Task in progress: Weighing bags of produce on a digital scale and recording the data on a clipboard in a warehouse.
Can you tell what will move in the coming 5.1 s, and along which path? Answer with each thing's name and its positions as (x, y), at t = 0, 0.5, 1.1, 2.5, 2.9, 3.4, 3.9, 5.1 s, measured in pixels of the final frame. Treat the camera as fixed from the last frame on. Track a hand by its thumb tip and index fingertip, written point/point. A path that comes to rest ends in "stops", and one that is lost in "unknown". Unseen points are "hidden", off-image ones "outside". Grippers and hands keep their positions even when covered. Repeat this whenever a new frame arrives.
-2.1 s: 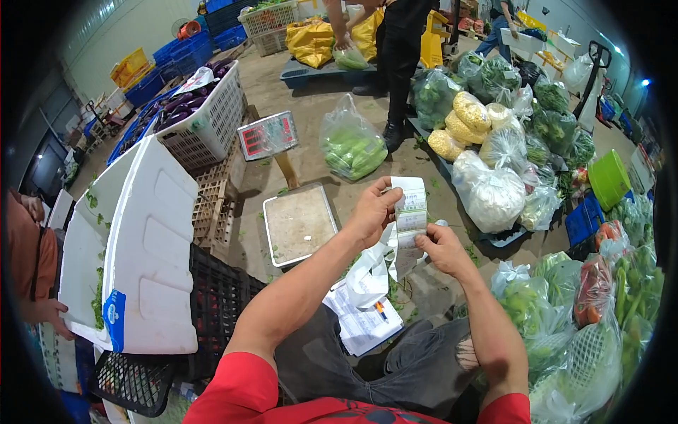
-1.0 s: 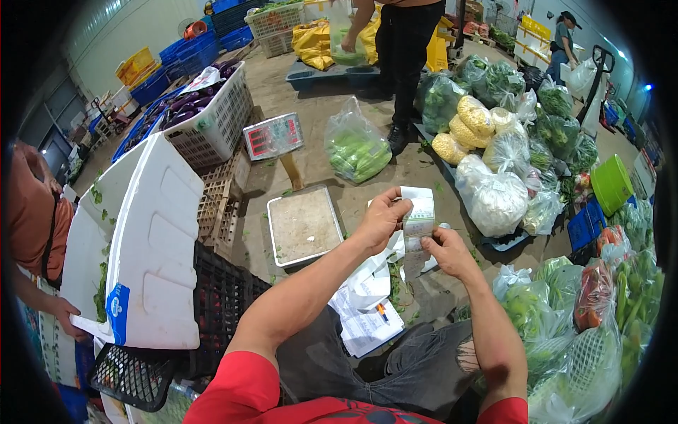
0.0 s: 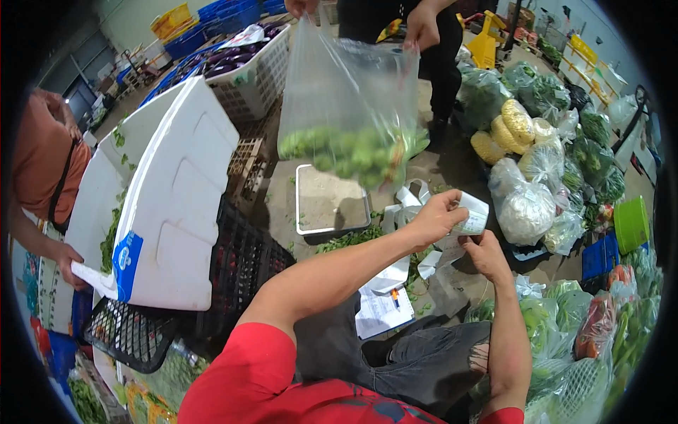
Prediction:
long white strip of label paper: (466, 223) (468, 222) (469, 222) (457, 227) (455, 230) (457, 234) stops
left hand: (470, 213)/(473, 206) (471, 215)/(474, 207) (470, 216)/(474, 211) (448, 209)/(448, 206) (444, 215)/(444, 212) (427, 205)/(428, 202) (430, 215)/(431, 212) (434, 229)/(436, 224)

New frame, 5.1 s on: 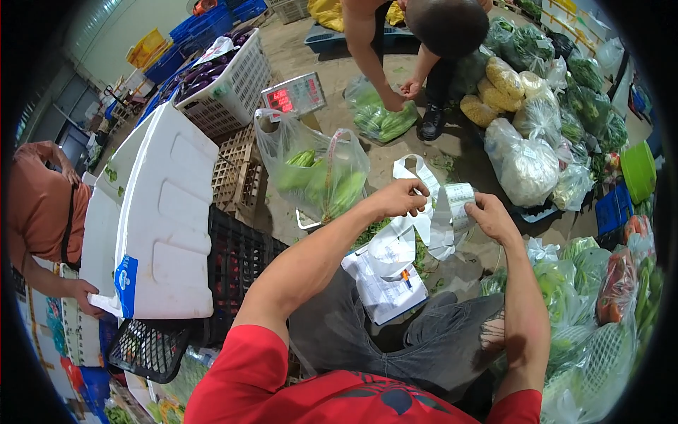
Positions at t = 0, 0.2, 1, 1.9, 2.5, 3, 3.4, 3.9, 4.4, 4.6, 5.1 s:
long white strip of label paper: (452, 207) (451, 206) (450, 207) (452, 208) (451, 208) (451, 208) (464, 211) (430, 207) stops
clear plastic bag of green gourds with red-striped handle: (316, 173) (316, 173) (316, 173) (316, 173) (316, 173) (316, 173) (316, 173) (308, 174) (304, 164) (305, 172) (306, 170)

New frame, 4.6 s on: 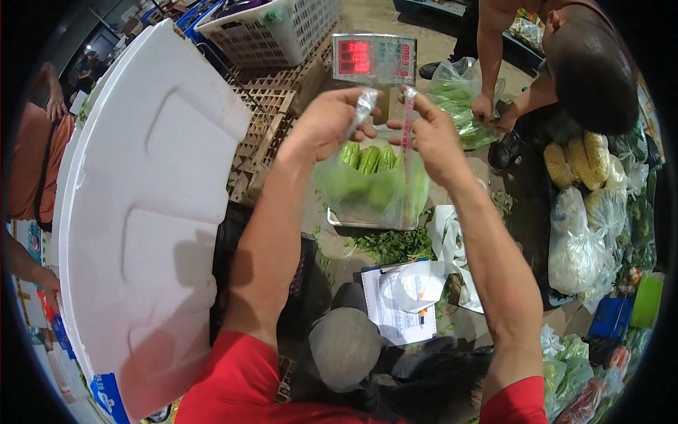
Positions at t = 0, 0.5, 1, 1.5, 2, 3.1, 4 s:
clear plastic bag of green gourds with red-striped handle: (373, 178) (381, 165) (380, 174) (383, 172) (380, 176) (400, 173) (549, 201)
left hand: (364, 115)/(380, 101) (383, 104)/(381, 113) (337, 116)/(337, 122) (347, 118)/(344, 120) (358, 138)/(365, 132) (379, 183)/(369, 146) (563, 138)/(556, 139)
right hand: (411, 117)/(402, 92) (384, 113)/(381, 83) (416, 147)/(409, 151) (421, 219)/(418, 212) (393, 164)/(387, 140) (398, 342)/(392, 314) (450, 343)/(447, 330)

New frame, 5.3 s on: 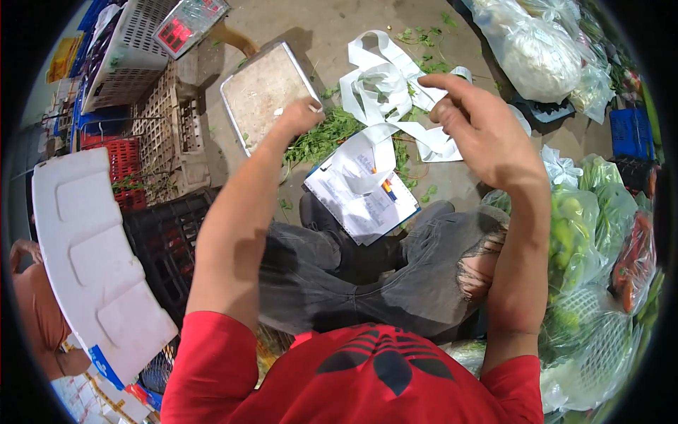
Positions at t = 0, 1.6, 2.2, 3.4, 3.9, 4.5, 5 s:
long white strip of label paper: (390, 98) (391, 96) (383, 85) (406, 45) stops
left hand: (321, 117)/(317, 109) (345, 105)/(344, 100) (307, 93)/(312, 90) (547, 75)/(531, 32) (541, 73)/(527, 37) stops
right hand: (444, 110)/(431, 87) (417, 124)/(411, 104) (511, 103)/(503, 87) unknown

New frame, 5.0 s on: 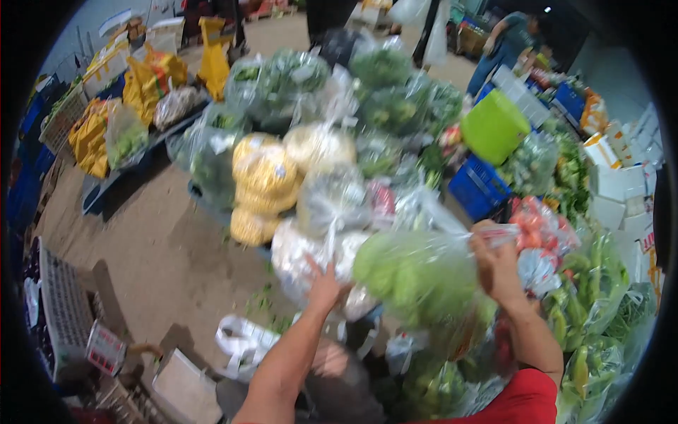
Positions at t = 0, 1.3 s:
clear plastic bag of green gourds with red-striped handle: (426, 276) (422, 245)
right hand: (472, 232)/(470, 239) (472, 185)/(466, 190)

